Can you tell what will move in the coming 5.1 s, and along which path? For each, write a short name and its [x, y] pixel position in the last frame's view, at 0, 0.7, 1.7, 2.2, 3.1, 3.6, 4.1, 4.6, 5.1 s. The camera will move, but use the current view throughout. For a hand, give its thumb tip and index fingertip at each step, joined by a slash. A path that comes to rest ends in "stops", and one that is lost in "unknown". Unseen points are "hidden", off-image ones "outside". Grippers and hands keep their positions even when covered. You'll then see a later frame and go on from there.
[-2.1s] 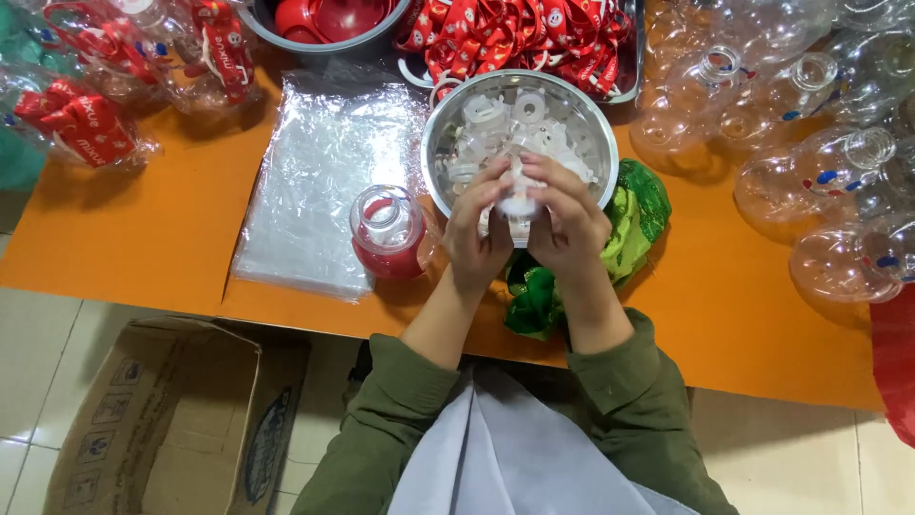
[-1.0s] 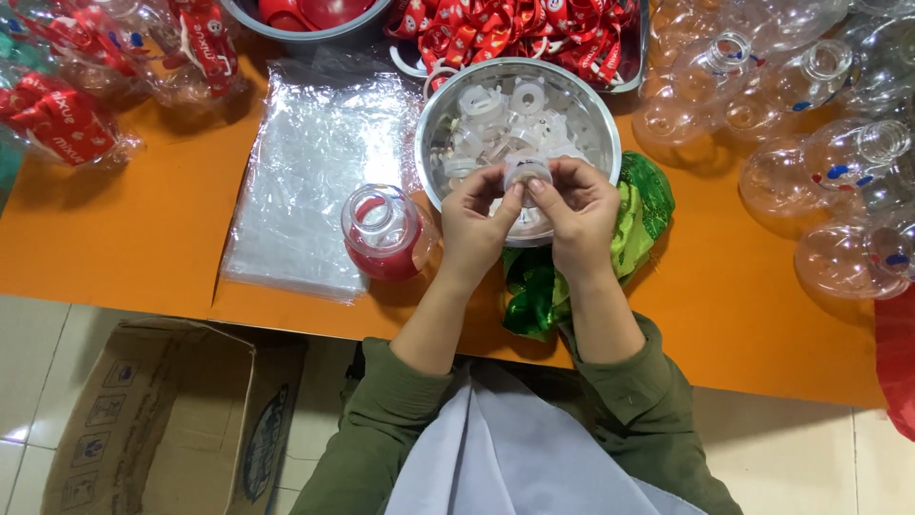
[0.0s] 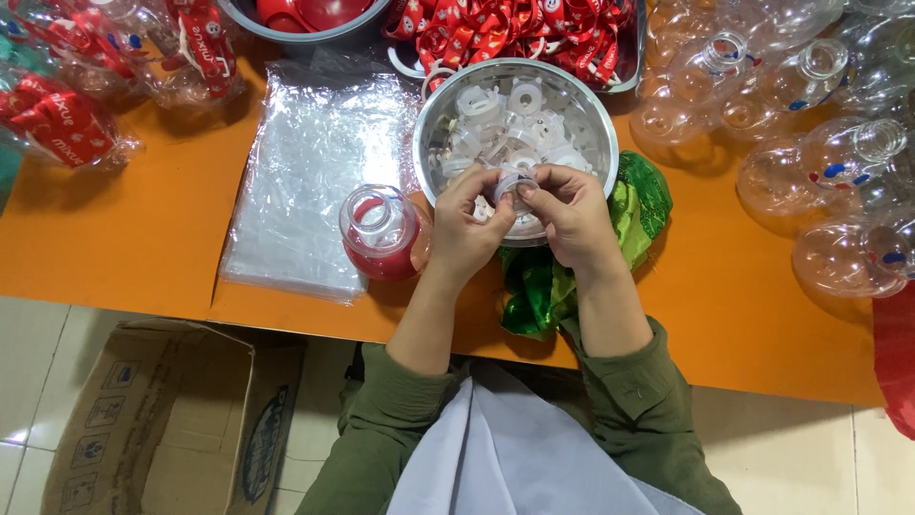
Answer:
translucent white bottle cap: [515, 182] [505, 165] [506, 164] [504, 169] [508, 167] [510, 163] [504, 162] [506, 163] [524, 227]
left hand: [508, 197]/[510, 181] [500, 170]/[501, 163] [502, 171]/[500, 165] [507, 173]/[499, 164] [508, 170]/[507, 158] [507, 176]/[505, 155] [501, 169]/[501, 158] [504, 169]/[500, 156] [507, 220]/[497, 232]
right hand: [517, 188]/[526, 192] [508, 165]/[507, 173] [509, 167]/[506, 173] [513, 180]/[508, 176] [508, 183]/[509, 175] [509, 177]/[508, 170] [513, 169]/[509, 162] [516, 168]/[514, 163] [534, 229]/[532, 225]

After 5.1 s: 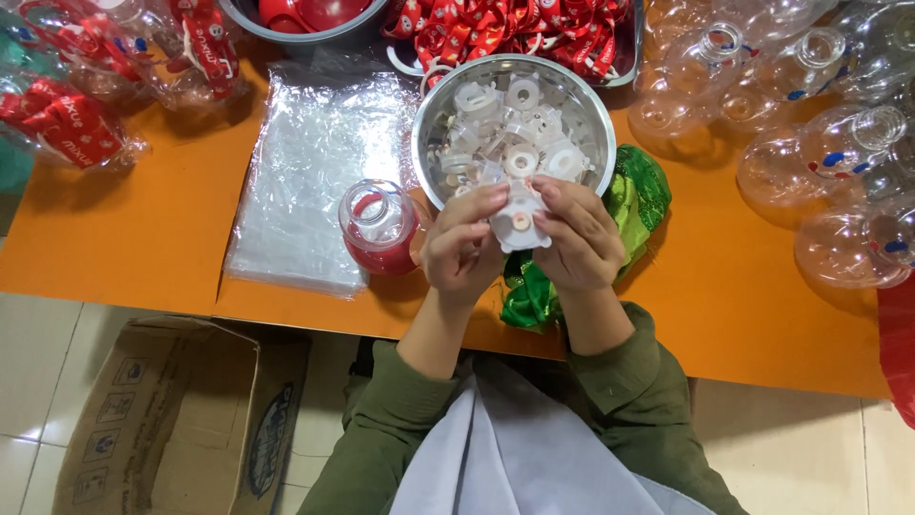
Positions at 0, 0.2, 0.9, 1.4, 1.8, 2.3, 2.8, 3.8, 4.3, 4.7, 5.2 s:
translucent white bottle cap: [520, 220] [524, 235] [515, 194] [509, 187] [501, 187] [504, 179] [501, 181] [511, 230] [473, 266] [383, 213] [367, 202]
clear plastic bottle with red band: [382, 230] [382, 230] [382, 230] [382, 230] [382, 230] [382, 230] [382, 230] [382, 230] [382, 230] [381, 231] [403, 224]
left hand: [503, 214]/[492, 225] [503, 227]/[487, 243] [504, 202]/[504, 183] [504, 193]/[500, 187] [497, 191]/[495, 184] [498, 184]/[497, 181] [501, 187]/[493, 182] [523, 261]/[486, 195] [488, 285]/[447, 244] [396, 226]/[319, 179] [415, 214]/[369, 177]
right hand: [529, 222]/[528, 218] [528, 241]/[536, 234] [520, 196]/[524, 195] [513, 189]/[517, 193] [506, 188]/[512, 194] [512, 185]/[511, 189] [509, 182]/[507, 181] [530, 233]/[516, 238] [455, 281]/[481, 222] [372, 228]/[367, 171] [370, 227]/[343, 196]

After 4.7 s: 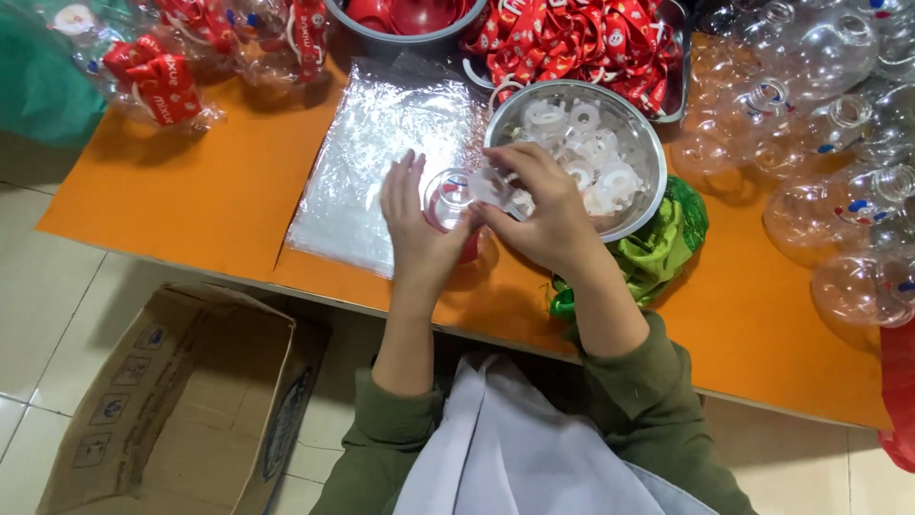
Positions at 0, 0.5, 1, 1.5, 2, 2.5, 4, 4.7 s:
translucent white bottle cap: [489, 190] [465, 182] [469, 181] [469, 183] [466, 181] [470, 183] [466, 180] [462, 180]
left hand: [481, 209]/[423, 157] [495, 202]/[458, 163] [495, 202]/[461, 163] [497, 204]/[465, 159] [497, 199]/[463, 158] [492, 204]/[466, 162] [482, 202]/[456, 166] [482, 207]/[449, 162]
right hand: [474, 203]/[484, 150] [463, 205]/[446, 173] [474, 198]/[437, 169] [462, 210]/[453, 175] [452, 206]/[464, 179] [454, 208]/[453, 166] [457, 204]/[460, 137] [440, 195]/[461, 135]

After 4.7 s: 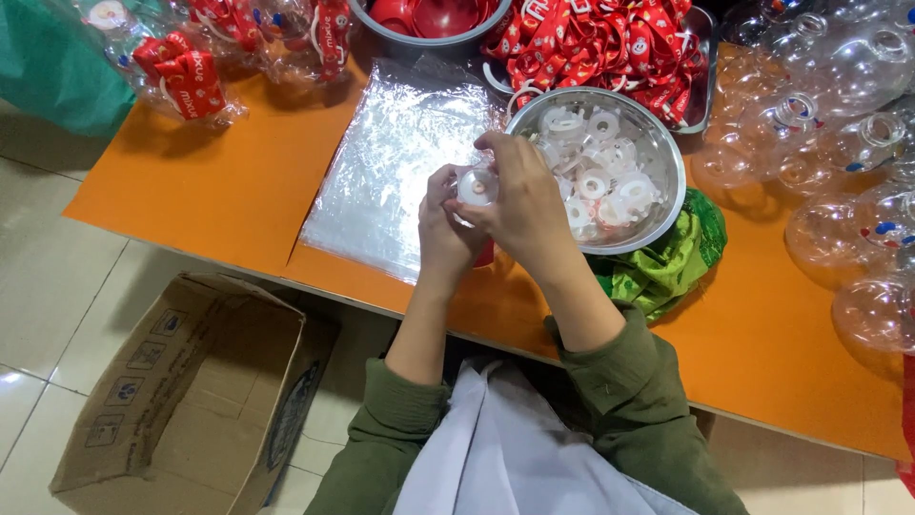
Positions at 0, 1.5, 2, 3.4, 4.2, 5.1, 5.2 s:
left hand: [496, 213]/[466, 168] [464, 185]/[466, 176] [458, 181]/[465, 183] [466, 182]/[464, 185] [461, 182]/[447, 165] [466, 183]/[454, 155] [465, 182]/[456, 157]
right hand: [455, 200]/[479, 142] [488, 178]/[477, 154] [478, 170]/[472, 152] [491, 168]/[481, 178] [475, 161]/[459, 159] [499, 171]/[478, 137] [474, 206]/[469, 152]

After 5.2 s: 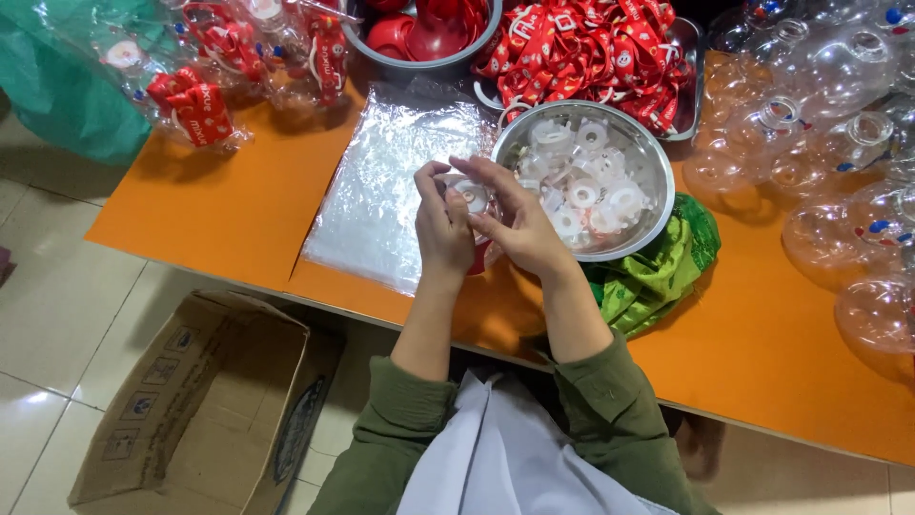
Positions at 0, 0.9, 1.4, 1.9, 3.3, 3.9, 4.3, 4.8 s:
translucent white bottle cap: [469, 195] [459, 194] [473, 220] [483, 216] [471, 203] stops
clear plastic bottle with red band: [478, 230] [466, 230] [477, 275] [489, 279] [472, 240] stops
left hand: [456, 193]/[448, 170] [411, 209]/[432, 166] [381, 196]/[479, 161] [392, 193]/[485, 167] [456, 197]/[470, 199] [458, 199]/[447, 178] [425, 218]/[445, 167] [411, 218]/[448, 176]
right hand: [464, 215]/[458, 164] [451, 223]/[490, 162] [468, 248]/[512, 183] [486, 230]/[523, 167] [480, 208]/[476, 175] [483, 196]/[468, 181] [498, 203]/[490, 169] [498, 246]/[506, 187]

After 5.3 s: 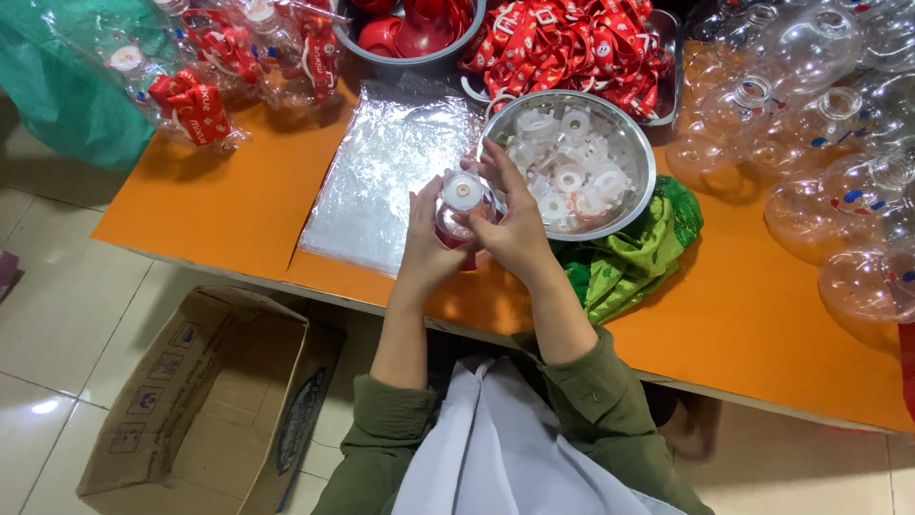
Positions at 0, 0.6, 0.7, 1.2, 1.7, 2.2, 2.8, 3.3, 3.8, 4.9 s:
translucent white bottle cap: [462, 190] [462, 190] [462, 190] [462, 191] [465, 193] [461, 192] [459, 189] [459, 191] [451, 192] [437, 182]
clear plastic bottle with red band: [460, 226] [458, 225] [459, 225] [458, 226] [466, 226] [461, 228] [462, 222] [462, 222] [457, 223] [443, 212]
left hand: [492, 241]/[448, 178] [489, 242]/[450, 178] [488, 241]/[449, 178] [489, 241]/[454, 180] [451, 181]/[469, 167] [451, 185]/[458, 157] [424, 191]/[440, 154] [413, 196]/[438, 158] [400, 194]/[429, 160] [373, 187]/[415, 156]
right hand: [452, 214]/[484, 141] [452, 213]/[471, 150] [453, 212]/[470, 151] [453, 208]/[466, 153] [453, 214]/[462, 163] [468, 193]/[463, 168] [463, 190]/[459, 156] [445, 212]/[469, 146] [463, 218]/[480, 161] [464, 232]/[468, 178]

